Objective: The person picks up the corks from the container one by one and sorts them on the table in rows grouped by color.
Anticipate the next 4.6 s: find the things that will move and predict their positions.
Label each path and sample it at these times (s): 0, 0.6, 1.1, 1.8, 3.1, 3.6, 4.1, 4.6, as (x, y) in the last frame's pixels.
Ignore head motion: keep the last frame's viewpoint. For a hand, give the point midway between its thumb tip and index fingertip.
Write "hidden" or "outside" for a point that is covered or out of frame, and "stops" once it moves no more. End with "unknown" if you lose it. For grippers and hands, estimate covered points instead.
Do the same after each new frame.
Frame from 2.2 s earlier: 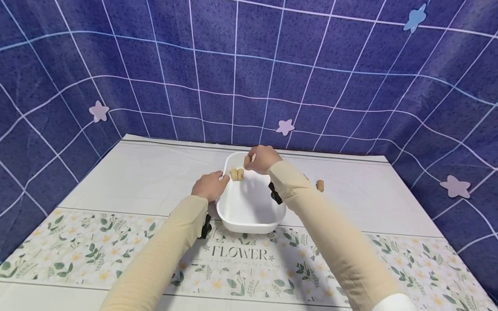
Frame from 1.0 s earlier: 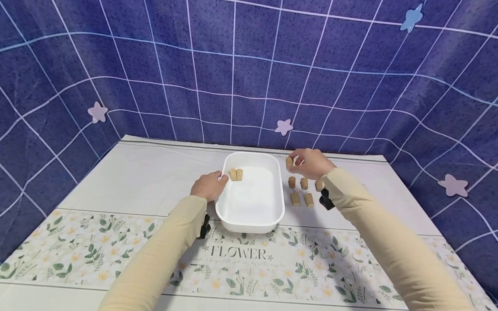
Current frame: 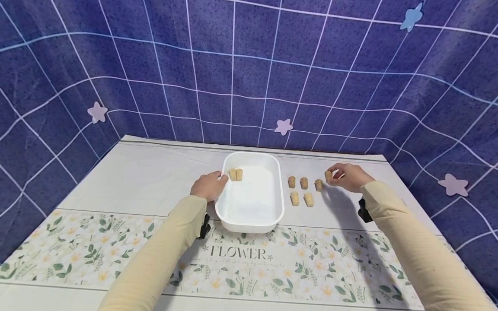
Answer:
dark brown cork: (328, 176) (336, 184) (333, 186) stops
right hand: (323, 177) (331, 185) (329, 187) (329, 188) (301, 164) (273, 162) (249, 165) (238, 172)

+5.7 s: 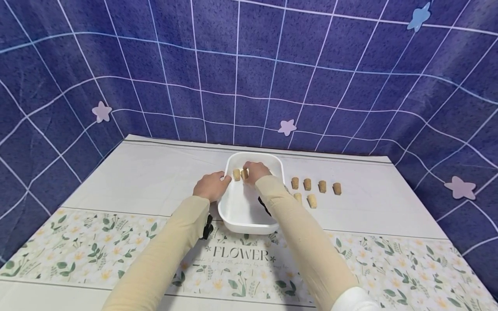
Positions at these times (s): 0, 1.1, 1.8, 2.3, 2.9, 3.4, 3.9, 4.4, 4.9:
light tan cork: (244, 175) (246, 177) (251, 166) (262, 161) (285, 160) (304, 167) (318, 175) (325, 188) (328, 201)
right hand: (239, 173) (240, 178) (246, 167) (257, 163) (280, 162) (298, 168) (312, 177) (320, 191) (322, 203)

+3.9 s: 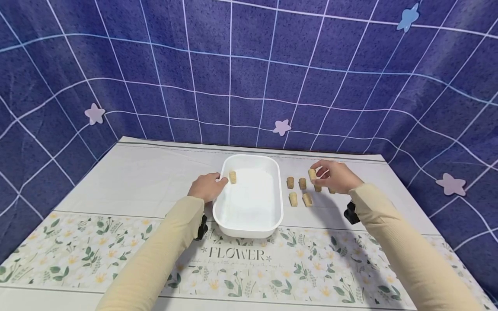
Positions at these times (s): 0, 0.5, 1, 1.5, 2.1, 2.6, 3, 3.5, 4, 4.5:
light tan cork: (312, 175) (319, 187) (322, 200) stops
right hand: (306, 176) (315, 190) (317, 202) (316, 205) (316, 203) (316, 187) (306, 177) (278, 170) (246, 171) (231, 175)

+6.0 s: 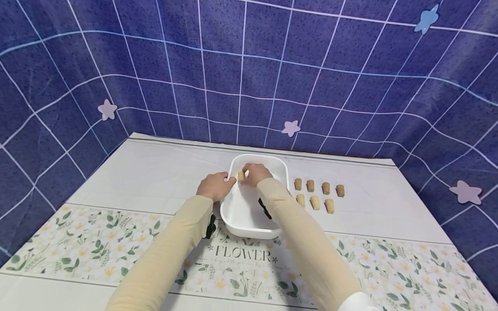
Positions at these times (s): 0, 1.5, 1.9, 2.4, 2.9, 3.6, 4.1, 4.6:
light tan cork: (241, 176) (269, 162) (284, 163) (303, 170) (325, 180) (343, 195) (345, 204) hidden
right hand: (237, 177) (265, 164) (280, 165) (298, 170) (320, 181) (338, 197) (341, 206) unknown

